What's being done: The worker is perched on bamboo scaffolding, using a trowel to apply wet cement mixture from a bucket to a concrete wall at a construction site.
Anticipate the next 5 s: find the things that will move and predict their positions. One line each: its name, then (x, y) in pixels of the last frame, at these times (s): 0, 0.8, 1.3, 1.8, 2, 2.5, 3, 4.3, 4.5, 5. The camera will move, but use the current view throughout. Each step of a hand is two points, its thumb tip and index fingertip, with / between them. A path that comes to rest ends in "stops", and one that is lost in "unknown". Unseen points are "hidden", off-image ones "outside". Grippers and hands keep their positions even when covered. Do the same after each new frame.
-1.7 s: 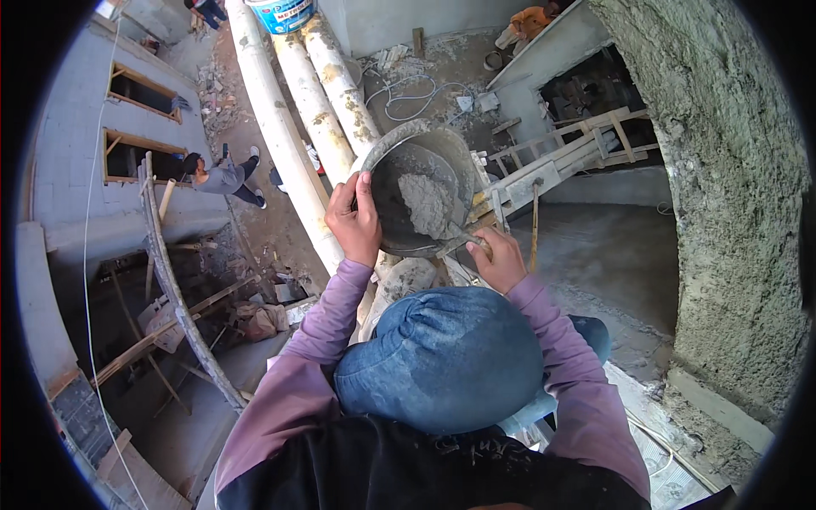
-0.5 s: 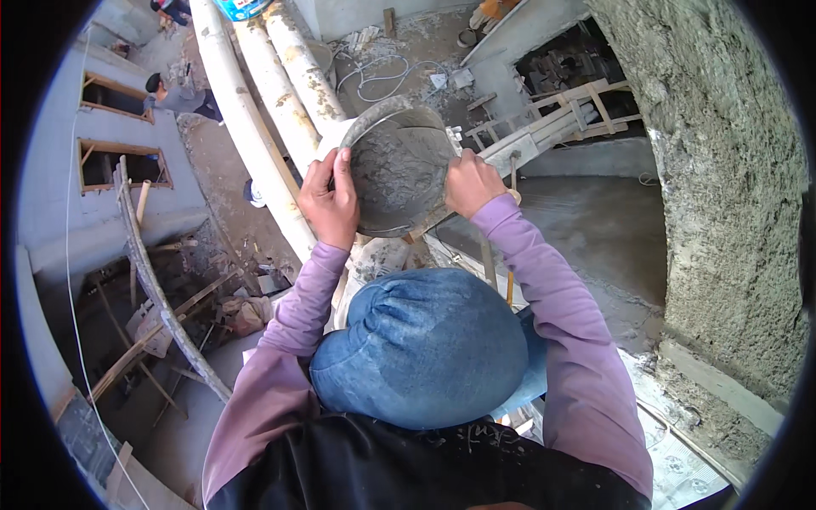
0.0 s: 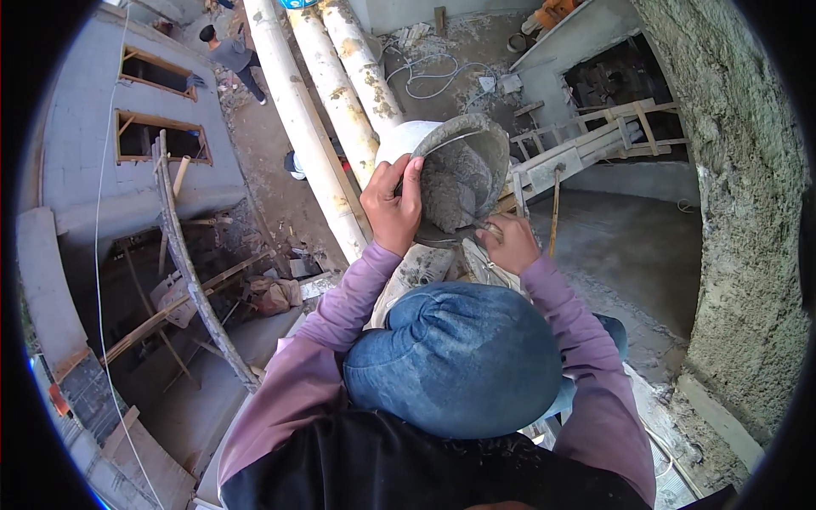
white mortar bucket: (446, 172) (432, 162) (442, 173) (447, 180) (427, 176) (432, 167) (461, 178) (419, 164) (457, 177) (443, 174)
wooden-handled trowel: (464, 221) (729, 232) (553, 206) (479, 224) (539, 226) (742, 288) (529, 183) (652, 244) (505, 190) (458, 219)
left hand: (416, 160)/(410, 155) (359, 145)/(360, 141) (381, 153)/(379, 147) (393, 158)/(390, 153) (368, 157)/(367, 151) (369, 147)/(365, 142) (405, 157)/(401, 151) (351, 149)/(351, 146) (418, 156)/(413, 151) (407, 157)/(402, 152)
right hand: (480, 233)/(489, 226) (746, 265)/(732, 273) (565, 232)/(573, 225) (504, 243)/(509, 230) (568, 265)/(579, 252) (743, 298)/(733, 302) (532, 210)/(537, 205) (666, 270)/(669, 267) (510, 215)/(517, 206) (472, 226)/(478, 216)

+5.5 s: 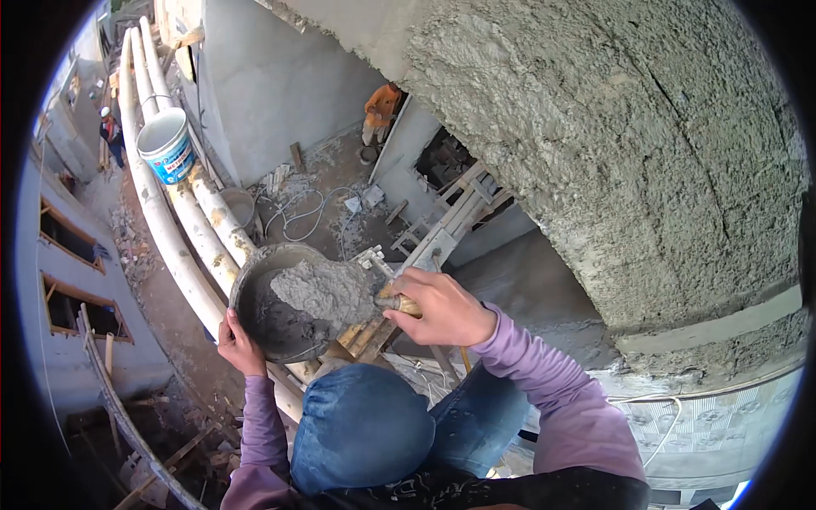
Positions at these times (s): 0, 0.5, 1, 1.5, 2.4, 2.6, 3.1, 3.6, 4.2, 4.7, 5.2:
white mortar bucket: (283, 303) (285, 292) (323, 291) (314, 289) (295, 291) (295, 291) (299, 288) (292, 290) (303, 294) (315, 296) (293, 297)
wooden-handled trowel: (357, 297) (638, 158) (353, 294) (350, 322) (435, 126) (549, 63) (417, 108) (450, 91) (348, 307) (348, 331) (392, 250)
left hand: (229, 309)/(234, 308) (230, 298)/(231, 296) (280, 290)/(279, 288) (284, 288)/(281, 286) (252, 294)/(253, 291) (251, 295)/(252, 293) (254, 287)/(256, 287) (252, 288)/(253, 288) (269, 287)/(266, 285) (290, 297)/(285, 293) (237, 304)/(242, 305)
right hand: (391, 314)/(398, 295) (644, 168)/(632, 185) (369, 312)/(370, 303) (365, 328)/(368, 319) (456, 110)/(467, 128) (553, 62)/(557, 84) (411, 125)/(423, 128) (443, 114)/(457, 113) (377, 313)/(372, 304) (362, 338)/(364, 330) (436, 273)/(445, 251)

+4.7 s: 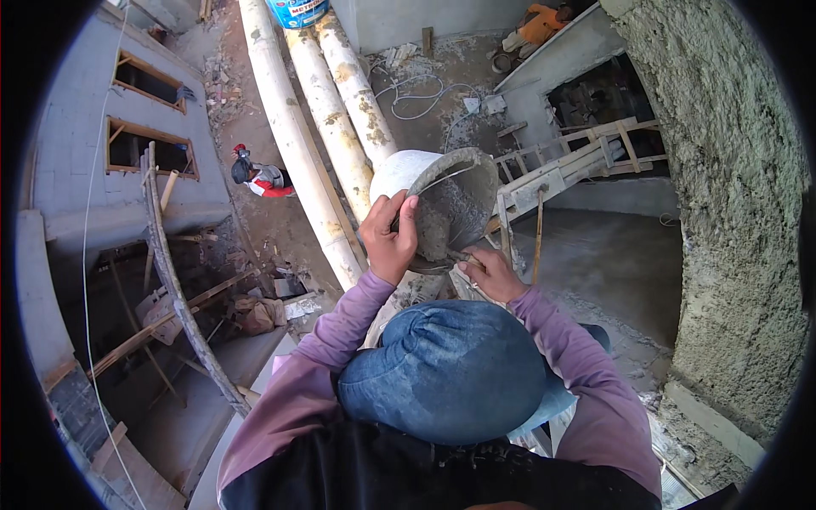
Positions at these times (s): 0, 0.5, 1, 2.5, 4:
white mortar bucket: (440, 207) (406, 195) (399, 186) (552, 245) (555, 267)
wooden-handled trowel: (449, 250) (582, 213) hidden (528, 279) (553, 292)
left hand: (411, 199)/(406, 191) (337, 186)/(341, 187) (336, 183)/(335, 182) (523, 241)/(546, 206) (536, 255)/(562, 225)
right hand: (462, 263)/(464, 254) (613, 260)/(628, 241) unknown

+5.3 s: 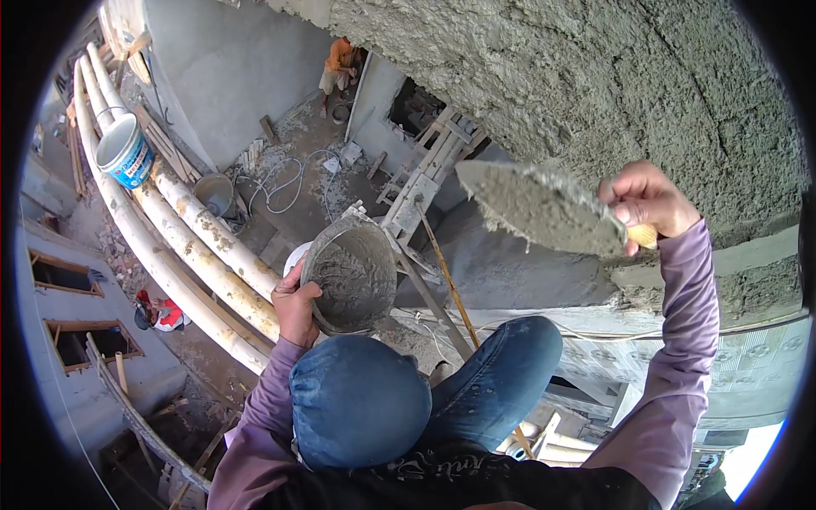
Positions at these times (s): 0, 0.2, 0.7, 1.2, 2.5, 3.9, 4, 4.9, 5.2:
white mortar bucket: (345, 274) (351, 278) (372, 218) (345, 139) (412, 289) (339, 139) (309, 201) outside outside
wooden-handled trowel: (567, 217) (701, 166) (410, 224) (403, 231) (652, 88) (550, 128) (706, 117) (495, 202) (403, 140)
left hand: (316, 288)/(311, 250) (321, 291)/(317, 251) (341, 237)/(340, 195) (307, 175)/(309, 118) (370, 386)/(296, 295) (209, 289)/(176, 182) (199, 354)/(158, 238) (347, 58)/outside (257, 6)/outside
right hand: (617, 205)/(615, 218) (704, 173)/(696, 190) (421, 242)/(423, 230) (447, 252)/(440, 231) (669, 95)/(674, 117) (664, 177)/(629, 136) (778, 158)/(732, 126) (534, 207)/(512, 182) (461, 141)/(444, 122)

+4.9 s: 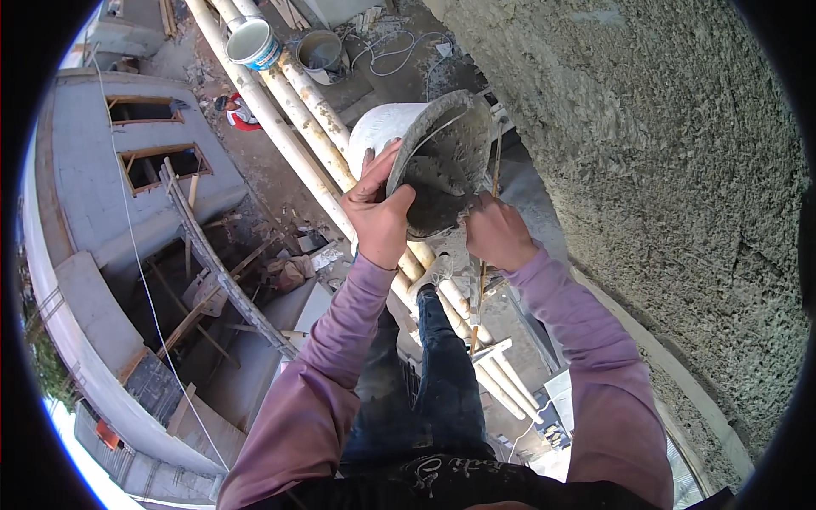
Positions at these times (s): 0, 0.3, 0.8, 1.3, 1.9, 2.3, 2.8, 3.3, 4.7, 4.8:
white mortar bucket: (427, 161) (409, 140) (370, 117) (386, 125) (330, 193) (369, 171) (380, 144) (372, 131) (349, 140) (325, 166)
wooden-handled trowel: (469, 207) (445, 164) (445, 158) (415, 170) (497, 188) (602, 193) (438, 156) (430, 132) (397, 150) (374, 170)
left hand: (408, 189)/(409, 147) (388, 165)/(388, 123) (348, 149)/(344, 107) (348, 171)/(341, 127) (304, 229)/(287, 195) (340, 209)/(326, 168) (350, 161)/(356, 121) (345, 153)/(346, 114) (309, 181)/(294, 147) (291, 207)/(275, 176)
right hand: (483, 217)/(484, 201) (470, 174)/(469, 160) (471, 182)/(466, 164) (431, 191)/(433, 179) (544, 180)/(547, 185) (631, 231)/(628, 224) (461, 174)/(461, 159) (449, 159)/(450, 148) (435, 176)/(445, 154) (435, 176)/(447, 157)

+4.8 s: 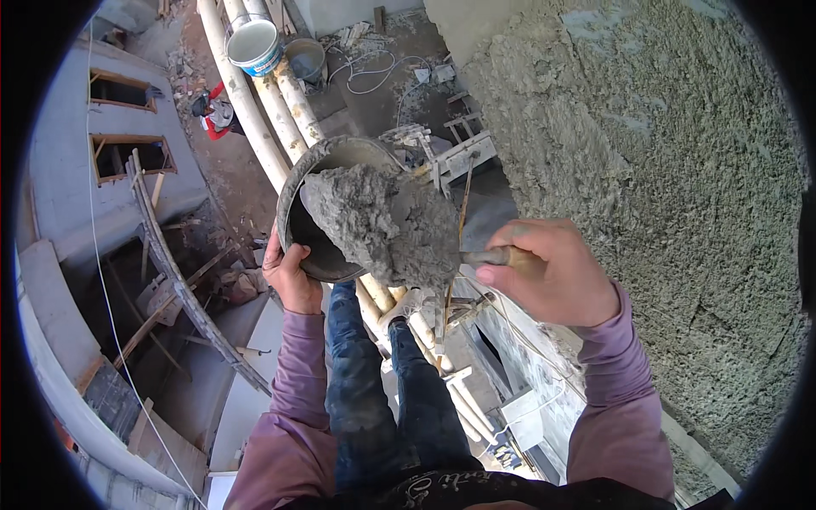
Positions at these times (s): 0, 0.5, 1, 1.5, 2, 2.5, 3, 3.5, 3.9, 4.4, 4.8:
white mortar bucket: (339, 208) (344, 227) (407, 180) (373, 195) (341, 170) (287, 110) (264, 105) (262, 102) (272, 104) (283, 101) (285, 102)
wooden-handled trowel: (431, 242) (594, 256) (403, 176) (402, 229) (380, 181) (307, 91) (279, 79) (281, 83) (279, 80) (332, 85) (305, 92)
left hand: (301, 246)/(284, 211) (310, 263)/(293, 224) (351, 206)/(345, 158) (328, 219)/(321, 175) (294, 197)/(290, 162) (266, 140)/(259, 124) (251, 133)/(241, 125) (252, 130)/(241, 124) (258, 130)/(247, 121) (268, 118)/(260, 107) (262, 115)/(256, 106)
right hand: (493, 259)/(498, 240) (604, 284)/(601, 283) (427, 226)/(423, 207) (430, 250)/(423, 229) (406, 204)/(408, 180) (323, 88)/(327, 81) (261, 41)/(268, 41) (277, 73)/(282, 70) (302, 76)/(299, 73) (342, 86)/(353, 85) (310, 94)/(317, 92)

